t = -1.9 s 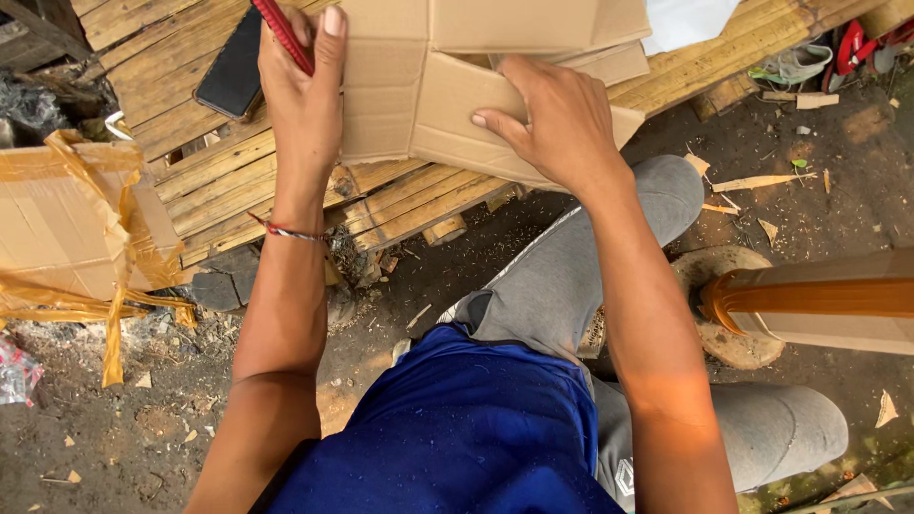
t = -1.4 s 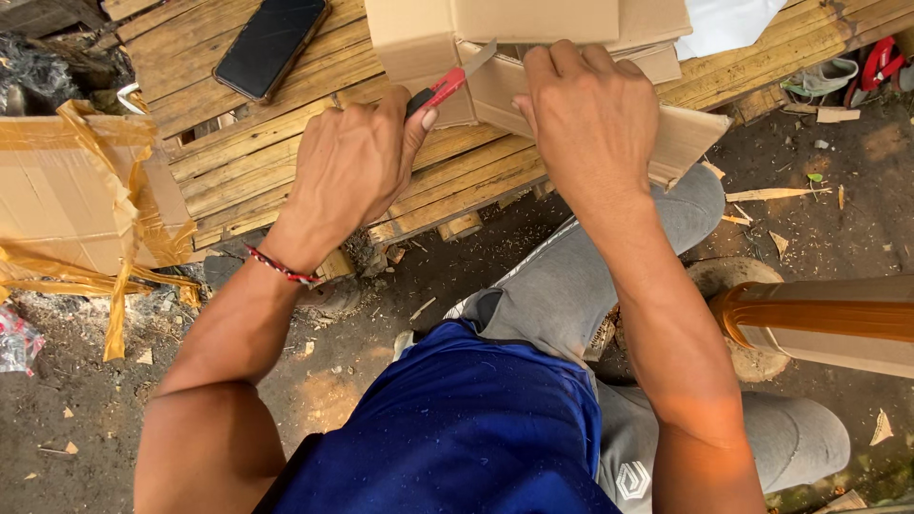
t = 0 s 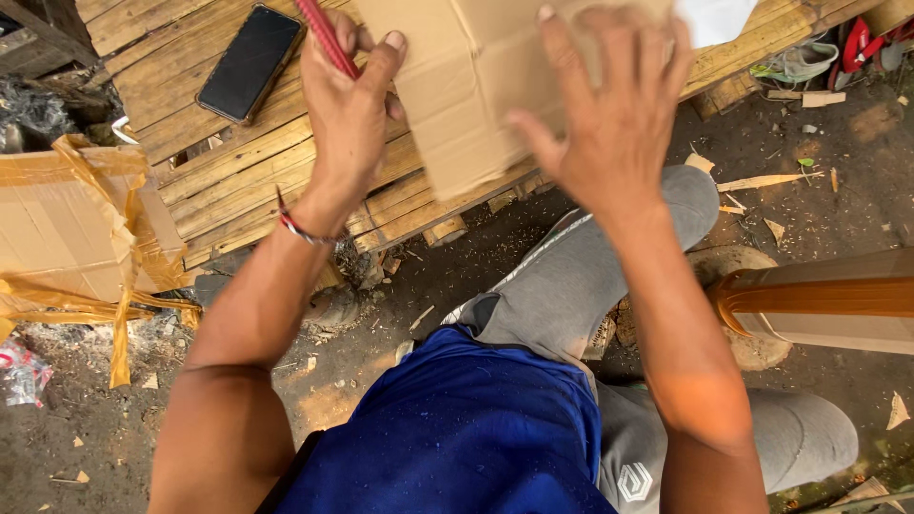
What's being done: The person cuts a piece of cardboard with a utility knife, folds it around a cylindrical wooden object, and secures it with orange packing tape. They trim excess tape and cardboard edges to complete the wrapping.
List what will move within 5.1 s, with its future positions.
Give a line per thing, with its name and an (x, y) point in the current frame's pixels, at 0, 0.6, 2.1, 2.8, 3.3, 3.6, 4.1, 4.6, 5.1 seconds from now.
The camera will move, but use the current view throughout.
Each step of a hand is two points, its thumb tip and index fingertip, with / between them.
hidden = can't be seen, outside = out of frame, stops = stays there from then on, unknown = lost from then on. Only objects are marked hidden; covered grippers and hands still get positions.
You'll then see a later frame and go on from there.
red utility knife: (327, 39) (402, 76) (462, 106) (531, 120) stops
large cardboard sheet with flaps: (507, 71) (477, 40) (438, 43) outside stops
long creased cardboard strip: hidden hidden (557, 44) (739, 163) outside outside outside outside outside
left hand: (395, 38)/(360, 39) (400, 98)/(404, 112) (455, 118)/(435, 139) (601, 91)/outside outside outside outside outside outside
right hand: (499, 134)/(545, 45) (497, 121)/(500, 74) (506, 85)/(536, 103) outside/(911, 273) outside outside outside outside outside

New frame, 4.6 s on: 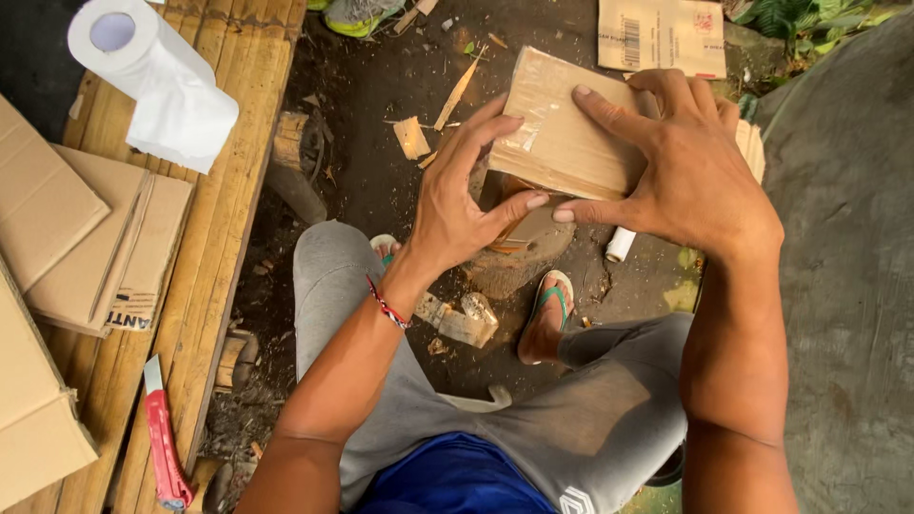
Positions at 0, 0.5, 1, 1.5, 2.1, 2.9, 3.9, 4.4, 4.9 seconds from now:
long creased cardboard strip: (617, 136) (640, 144) (756, 67) (664, 146) (674, 165) (678, 160) (681, 139) (677, 146) (673, 147)
left hand: (542, 199)/(513, 119) (543, 214)/(524, 124) outside (525, 100)/(510, 43) (521, 207)/(523, 160) (546, 219)/(526, 156) (568, 221)/(505, 116) (561, 216)/(533, 75) (558, 213)/(515, 109)
right hand: (561, 221)/(582, 87) (575, 231)/(590, 98) (677, 231)/(742, 40) (666, 203)/(607, 132) (663, 207)/(614, 152) (626, 218)/(604, 159) (651, 193)/(610, 135) (647, 195)/(608, 135) (645, 200)/(605, 138)

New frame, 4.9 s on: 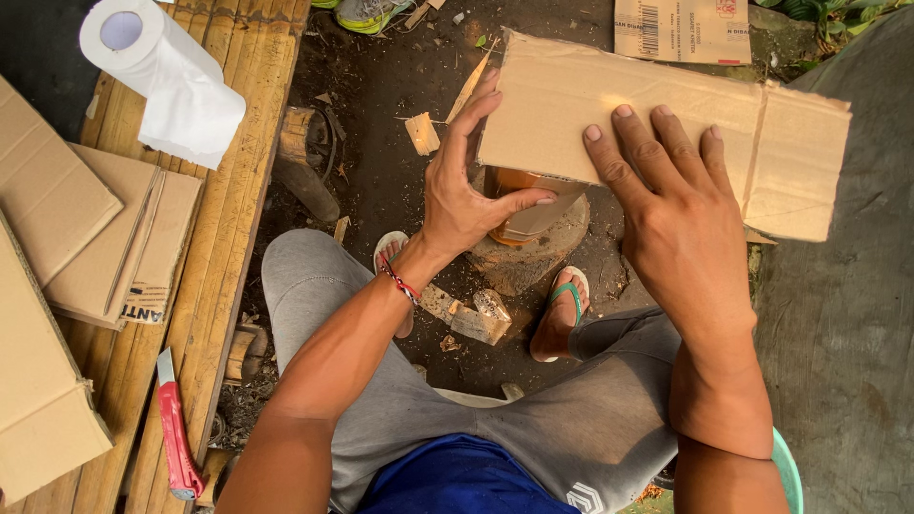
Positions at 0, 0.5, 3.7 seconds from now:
left hand: (550, 203)/(500, 98) (569, 203)/(492, 77) (445, 348)/(430, 324)
right hand: (635, 187)/(590, 124) (623, 187)/(592, 120) (632, 186)/(635, 174)

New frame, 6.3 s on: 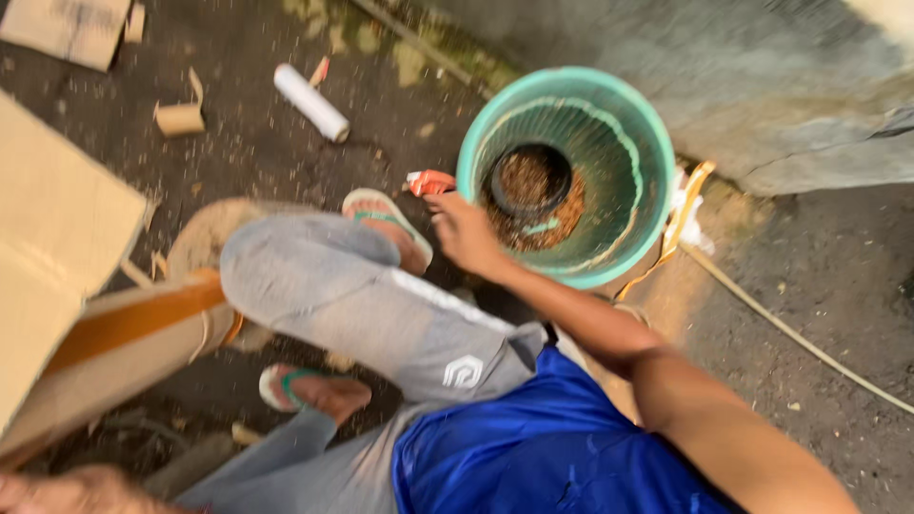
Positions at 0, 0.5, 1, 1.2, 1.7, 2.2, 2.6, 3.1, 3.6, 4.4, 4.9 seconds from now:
long creased cardboard strip: hidden hidden hidden (61, 259) (42, 263) (28, 263) (103, 210) (104, 212) (76, 301) stops
orange tape dispenser: (431, 183) (431, 183) (430, 200) (437, 199) (404, 222) outside outside outside outside outside outside
right hand: (441, 218)/(437, 195) (449, 202)/(467, 177) (460, 196)/(464, 200) (454, 208)/(463, 203) (443, 218)/(441, 204) (241, 394)/(121, 357) (132, 387)/outside (62, 375)/(16, 335) outside/(12, 357) (43, 433)/(25, 352) outside

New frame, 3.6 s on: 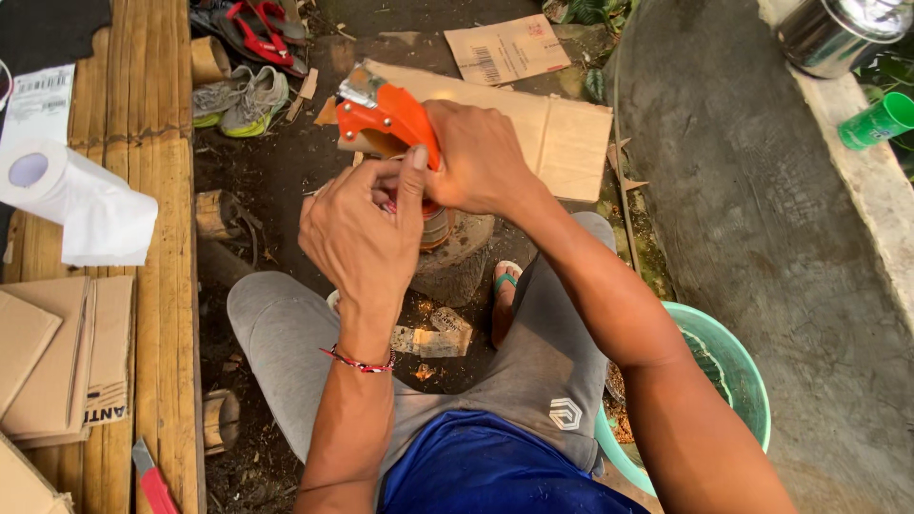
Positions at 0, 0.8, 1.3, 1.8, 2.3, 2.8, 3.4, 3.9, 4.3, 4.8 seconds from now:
long creased cardboard strip: (486, 131) (486, 131) (486, 131) (486, 131) (493, 130) (499, 130) (507, 135) (492, 142) stops
orange tape dispenser: (388, 136) (392, 144) (398, 144) (367, 238) (274, 126) (302, 102) (331, 92) (365, 234) (361, 237) (327, 266)
left hand: (429, 150)/(400, 173) (412, 186)/(403, 182) (414, 182)/(401, 174) (393, 246)/(379, 238) (367, 138)/(330, 116) (380, 128)/(348, 100) (376, 118)/(336, 86) (395, 250)/(404, 223) (395, 243)/(402, 218) (362, 258)/(386, 250)
right hand: (407, 149)/(433, 131) (396, 171)/(431, 134) (406, 123)/(437, 104) (425, 121)/(418, 123) (417, 192)/(414, 129) (420, 199)/(410, 110) (419, 142)/(406, 126) (418, 121)/(402, 136) (405, 137)/(405, 146) (388, 135)/(405, 143)

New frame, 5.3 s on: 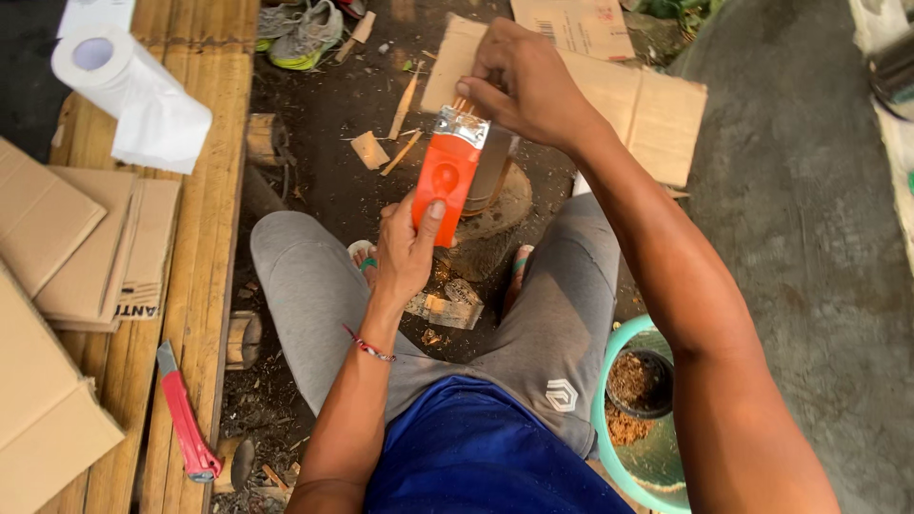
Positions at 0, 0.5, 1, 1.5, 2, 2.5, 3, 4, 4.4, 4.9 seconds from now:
long creased cardboard strip: (568, 103) (566, 106) (559, 105) (534, 92) (544, 76) (546, 69) (529, 71) (528, 67) (536, 66) (561, 61)
orange tape dispenser: (448, 174) (447, 165) (441, 163) (429, 159) (435, 151) (439, 150) (430, 144) (422, 143) (409, 145) (423, 135)
left hand: (437, 204)/(448, 195) (395, 90)/(419, 80) (438, 71)/(463, 41) (421, 66)/(445, 22) (426, 57)/(453, 16) (406, 74)/(431, 60) (373, 97)/(380, 92) (397, 102)/(402, 100) (416, 100)/(416, 92) (418, 159)/(416, 163)
right hand: (464, 90)/(488, 91) (461, 87)/(483, 85) (452, 95)/(466, 86) (435, 85)/(455, 24) (445, 103)/(442, 83) (449, 111)/(441, 68) (440, 105)/(433, 58) (433, 100)/(426, 65) (420, 99)/(419, 73) (433, 87)/(428, 48)

